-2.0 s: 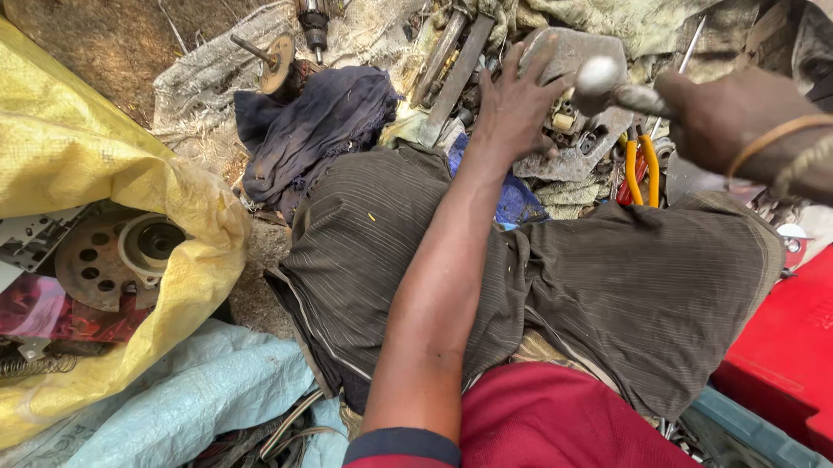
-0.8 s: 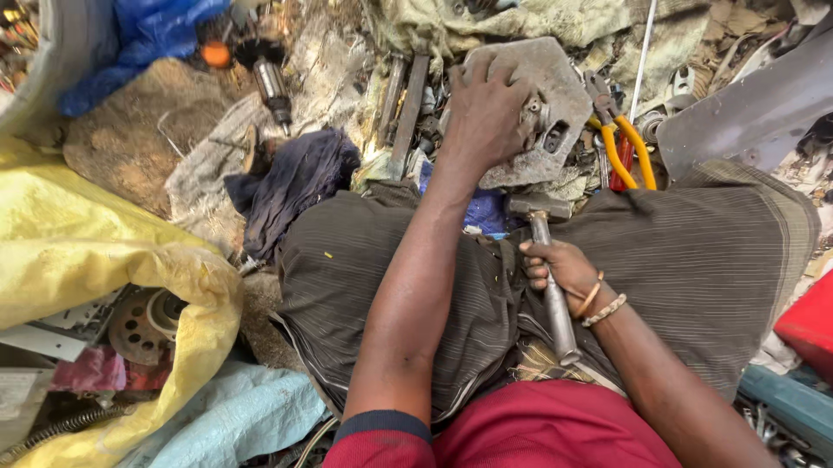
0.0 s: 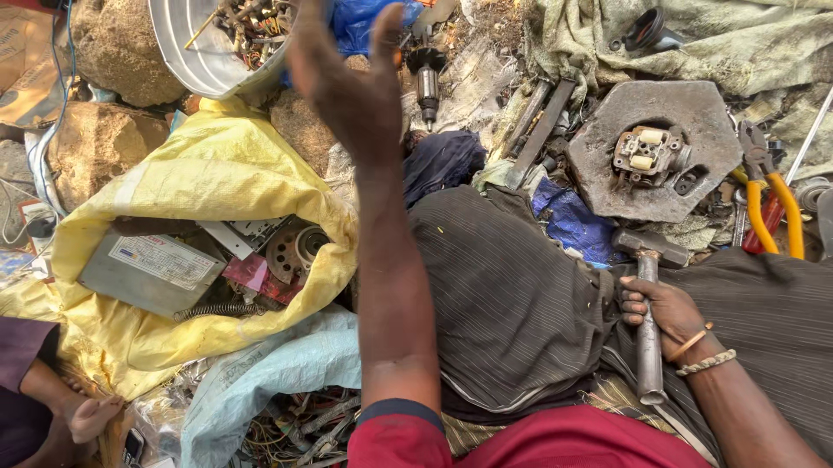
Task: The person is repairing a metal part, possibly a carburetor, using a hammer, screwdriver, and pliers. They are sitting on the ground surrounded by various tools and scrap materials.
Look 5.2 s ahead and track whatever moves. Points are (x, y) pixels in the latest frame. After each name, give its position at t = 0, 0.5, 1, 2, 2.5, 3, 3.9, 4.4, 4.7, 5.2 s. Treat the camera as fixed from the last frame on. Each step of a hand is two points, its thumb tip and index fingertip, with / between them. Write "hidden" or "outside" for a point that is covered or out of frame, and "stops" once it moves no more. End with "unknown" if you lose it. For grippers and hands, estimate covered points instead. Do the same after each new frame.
cream plastic twin float: (646, 148) (652, 153) (644, 159) hidden hidden (509, 142) stops
left hand: (395, 17)/(321, 0) (637, 171)/(661, 130) (639, 144)/(626, 146) (629, 164)/(633, 152) (595, 152)/(597, 124) (622, 168)/(633, 152) (596, 156)/(610, 155) (622, 166)/(621, 140) (621, 166)/(620, 139) (566, 95)/(555, 93)
right hand: (626, 281)/(631, 283) (620, 283)/(619, 285) (612, 288)/(611, 290) (621, 291)/(621, 293) (621, 290)/(620, 293) (621, 291)/(620, 294) (622, 286)/(622, 290) (622, 289)/(623, 293) (620, 290)/(620, 292) (618, 284)/(620, 283)

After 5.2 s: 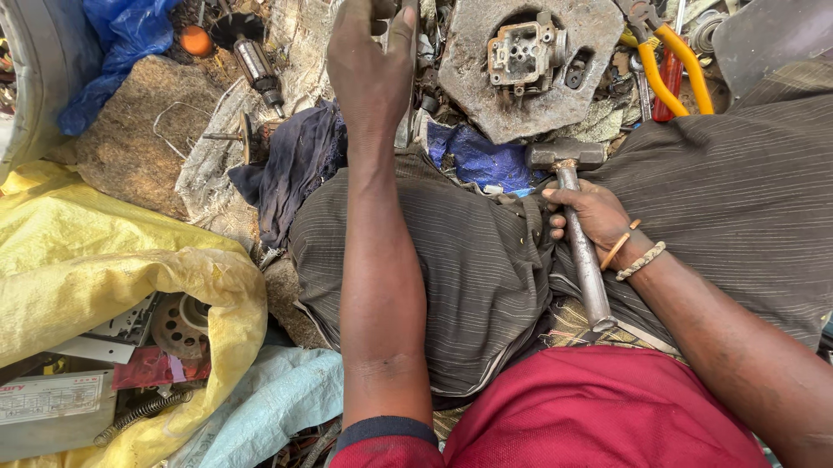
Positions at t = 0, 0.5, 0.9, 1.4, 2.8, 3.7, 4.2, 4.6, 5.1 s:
steel hammer: (579, 229) (589, 228) (532, 65) (588, 230) stops
long red-handled screwdriver: (675, 49) (675, 49) (675, 49) (675, 49) outside outside outside outside outside
metal carburetor body: (525, 56) (525, 56) (525, 56) (525, 56) (546, 49) (544, 51) (555, 67) (550, 62) (528, 57)
left hand: (411, 8)/(398, 9) outside outside outside (557, 19)/(542, 25) (551, 9)/(554, 2) (527, 39)/(544, 28) (541, 28)/(557, 20) (523, 13)/(517, 2)
right hand: (548, 194)/(550, 191) (559, 196)/(562, 192) (530, 86)/(542, 24) (601, 162)/(607, 170) (580, 37)/(607, 13) (513, 31)/(558, 24) outside/(489, 20) outside/(434, 4) (458, 9)/outside

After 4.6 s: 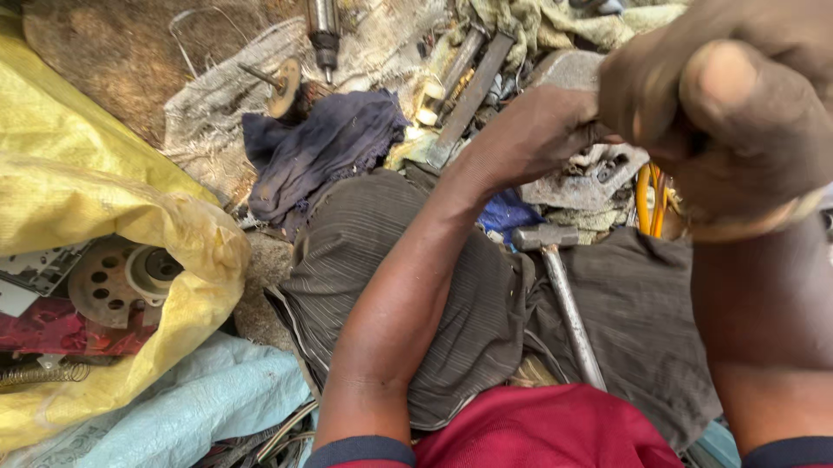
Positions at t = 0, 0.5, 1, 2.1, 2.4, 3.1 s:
long red-handled screwdriver: (625, 74) (623, 77) (612, 67) (649, 70) (803, 142) (726, 196)
metal carburetor body: (588, 152) (587, 140) (583, 130) (578, 124) (575, 124) (546, 121)
left hand: (603, 125)/(616, 125) (617, 113)/(606, 99) (599, 109)/(590, 94) (564, 101)/(566, 113) (560, 94)/(559, 101) (537, 90)/(522, 102)
right hand: (689, 51)/(645, 99) (592, 90)/(616, 67) (577, 110)/(589, 89) (638, 78)/(636, 79) (746, 144)/(756, 145) (682, 204)/(698, 200)

